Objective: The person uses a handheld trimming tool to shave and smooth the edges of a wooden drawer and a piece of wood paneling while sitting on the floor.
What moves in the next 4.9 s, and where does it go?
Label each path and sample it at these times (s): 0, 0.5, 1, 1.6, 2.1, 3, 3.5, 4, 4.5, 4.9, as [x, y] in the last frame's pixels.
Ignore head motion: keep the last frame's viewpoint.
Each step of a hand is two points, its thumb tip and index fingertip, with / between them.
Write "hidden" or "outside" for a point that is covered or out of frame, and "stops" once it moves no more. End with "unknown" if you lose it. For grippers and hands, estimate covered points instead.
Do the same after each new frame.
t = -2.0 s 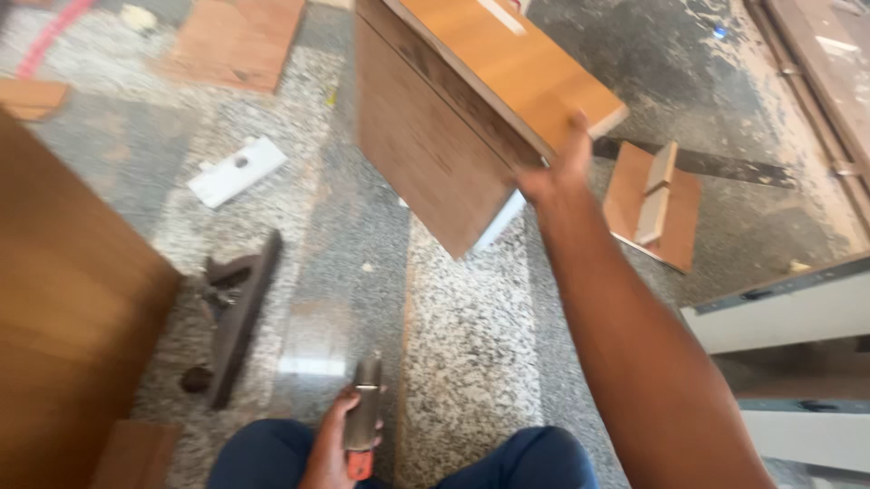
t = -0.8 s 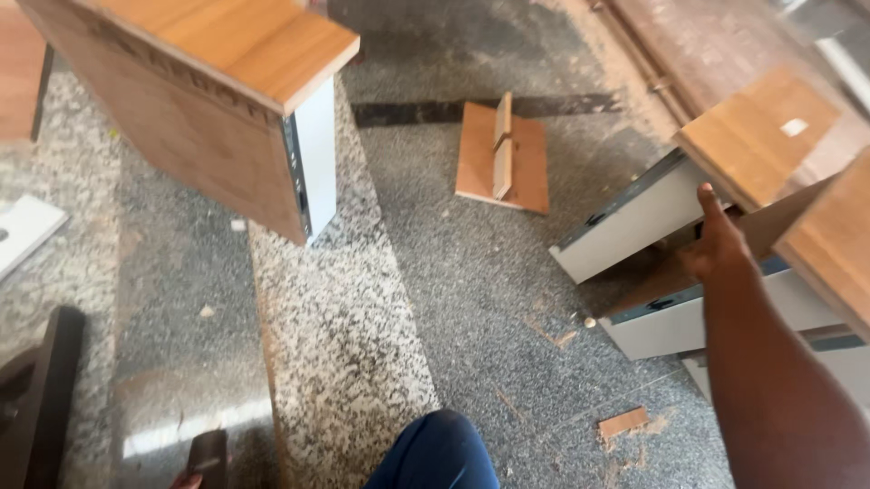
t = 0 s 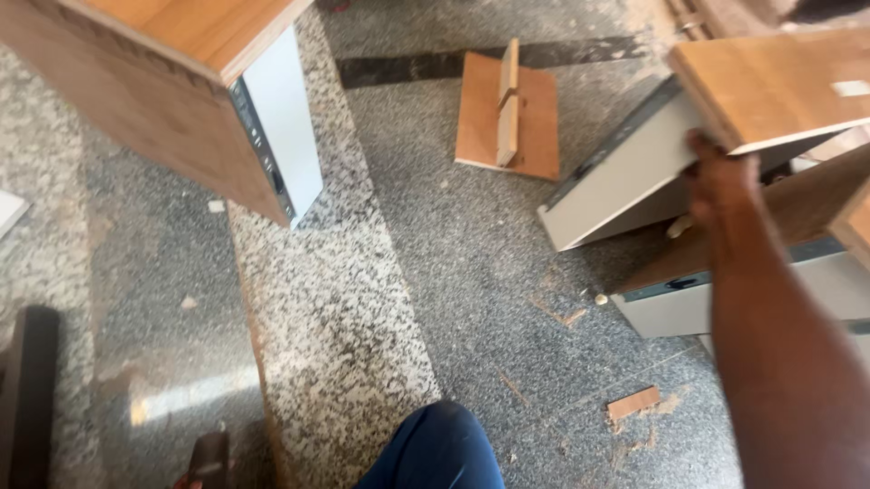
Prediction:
small blue and red block plane: [209, 459] [213, 449] [231, 467] [213, 483] outside outside outside outside outside outside
white drawer with wood-grain front: [707, 147] [652, 169] [456, 259] [460, 267] [405, 293] outside outside outside outside [468, 470]
left hand: [210, 437]/[226, 418] [224, 426]/[241, 407] [221, 444]/[242, 428] [183, 480]/[233, 450] outside outside/[161, 476] outside/[177, 475] outside outside outside
right hand: [688, 137]/[706, 129] [590, 180]/[616, 174] [372, 378]/[377, 355] [531, 189]/[555, 157] [589, 156]/[600, 138] [373, 355]/[360, 334] [294, 487]/[245, 443] outside/[333, 333] outside/[383, 340] [383, 467]/[386, 314]

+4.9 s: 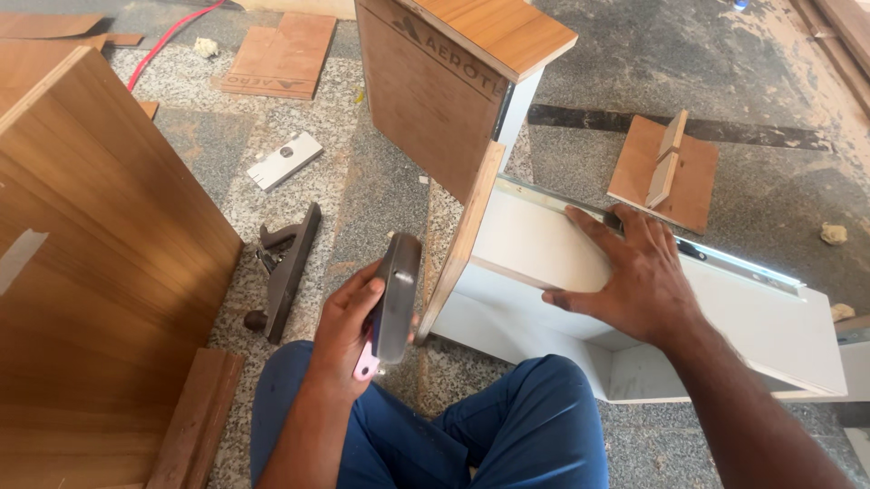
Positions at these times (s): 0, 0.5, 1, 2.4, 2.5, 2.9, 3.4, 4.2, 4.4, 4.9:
small blue and red block plane: [394, 302] [416, 274] [406, 268] [475, 187] [469, 185] [466, 185] [451, 229] [498, 141] [478, 202] [475, 159]
white drawer with wood-grain front: [618, 292] [597, 304] [597, 304] [630, 288] [625, 281] [619, 282] [636, 269] stops
left hand: [381, 283]/[399, 259] [387, 250]/[424, 216] [387, 240]/[420, 220] [490, 203]/[470, 188] [495, 206]/[467, 181] [496, 189]/[468, 182] [465, 265]/[457, 226] [518, 169]/[503, 145] [481, 234]/[481, 195] [481, 192]/[470, 169]
right hand: [548, 305]/[575, 213] [454, 217]/[438, 192] [481, 183]/[466, 178] [499, 167]/[505, 172] [501, 163]/[508, 125] [494, 165]/[505, 134] [502, 161]/[511, 191] [508, 172]/[509, 181] [502, 159]/[510, 190] [501, 161]/[508, 185]

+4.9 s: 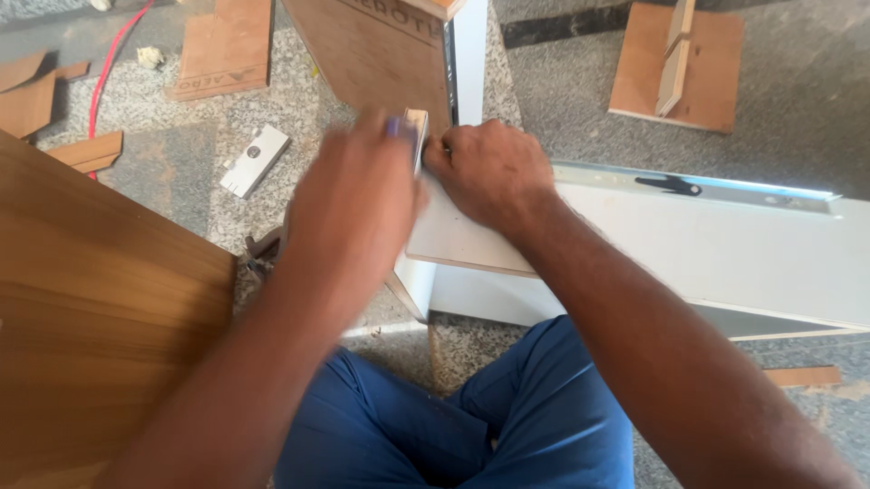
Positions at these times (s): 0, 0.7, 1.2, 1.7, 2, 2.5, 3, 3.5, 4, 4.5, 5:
small blue and red block plane: [391, 156] [371, 252] [392, 188] [407, 81] [406, 99] [403, 121] [401, 140] [375, 251] [373, 243] [385, 177] [388, 139]
left hand: [408, 195]/[390, 170] [390, 285]/[382, 234] [400, 240]/[381, 210] [435, 110]/[406, 81] [430, 100]/[419, 88] [434, 137]/[404, 122] [432, 178]/[407, 153] [397, 288]/[377, 267] [394, 279]/[381, 243] [397, 230]/[375, 204] [417, 176]/[394, 159]
right hand: [434, 144]/[457, 166] [436, 141]/[463, 177] [431, 144]/[464, 182] [417, 167]/[447, 158] [427, 273]/[453, 145] [430, 266]/[452, 143] [433, 269]/[454, 141] [434, 277]/[452, 147] stops

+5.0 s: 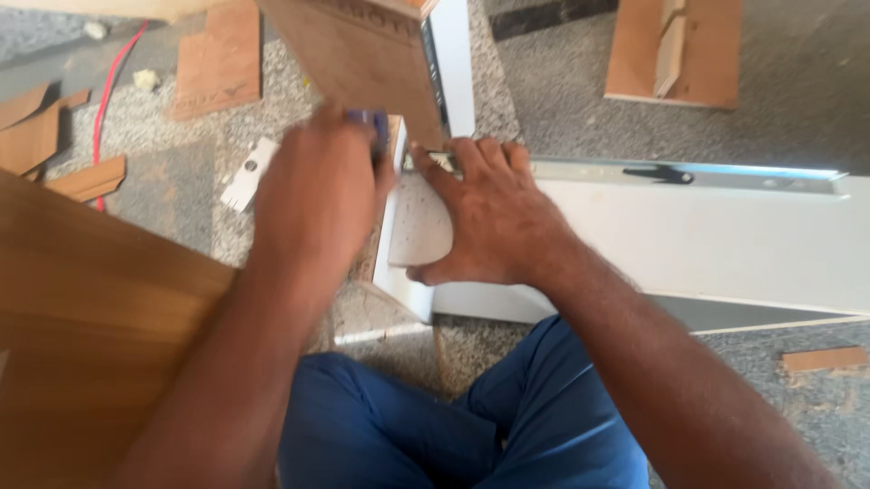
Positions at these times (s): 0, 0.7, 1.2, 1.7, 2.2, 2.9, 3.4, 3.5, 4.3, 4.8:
small blue and red block plane: [357, 147] [338, 255] [360, 157] [376, 126] [370, 99] [375, 128] [376, 108] [378, 125] [336, 271] [347, 228]
white drawer with wood-grain front: [618, 239] [604, 235] [604, 241] [597, 239] stops
left hand: [390, 181]/[367, 167] [354, 296]/[340, 269] [396, 189]/[364, 161] [407, 154]/[378, 135] [407, 112]/[373, 101] [404, 161]/[376, 145] [406, 139]/[376, 116] [400, 151]/[373, 129] [371, 288]/[353, 253] [358, 280]/[345, 245]

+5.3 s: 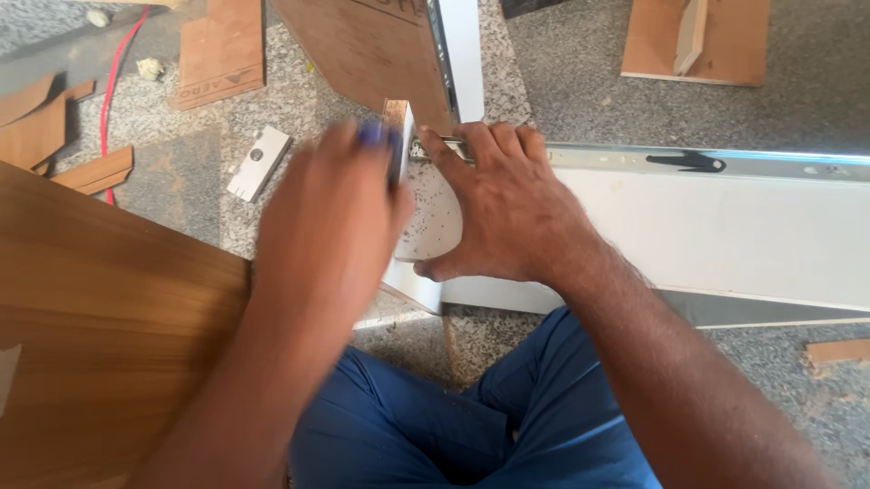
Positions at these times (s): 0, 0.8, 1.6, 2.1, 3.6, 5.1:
small blue and red block plane: [374, 160] [364, 224] [381, 106] [385, 125] [295, 190] [382, 134]
left hand: [400, 198]/[373, 178] [390, 265]/[372, 229] [402, 140]/[379, 121] [406, 152]/[374, 131] [312, 172]/[301, 157] [393, 183]/[370, 166]
right hand: [425, 273]/[434, 126] [431, 271]/[447, 131] [425, 273]/[441, 133] [421, 274]/[438, 135] [410, 239]/[431, 110] [439, 285]/[443, 154]

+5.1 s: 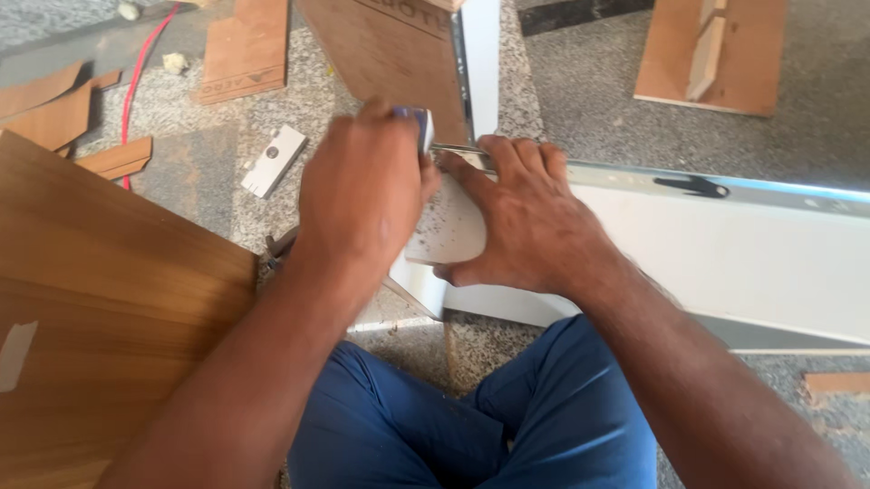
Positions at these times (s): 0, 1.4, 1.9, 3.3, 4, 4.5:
small blue and red block plane: [402, 143] [374, 172] [371, 238] [387, 149] [365, 258] [382, 197]
left hand: [410, 189]/[390, 172] [393, 159]/[376, 152] [410, 250]/[394, 213] [405, 196]/[378, 173] [390, 299]/[376, 262] [403, 241]/[385, 211]
right hand: [450, 286]/[458, 163] [448, 294]/[452, 165] [444, 293]/[451, 164] [445, 289]/[443, 165] [431, 288]/[441, 160] [445, 284]/[444, 155]

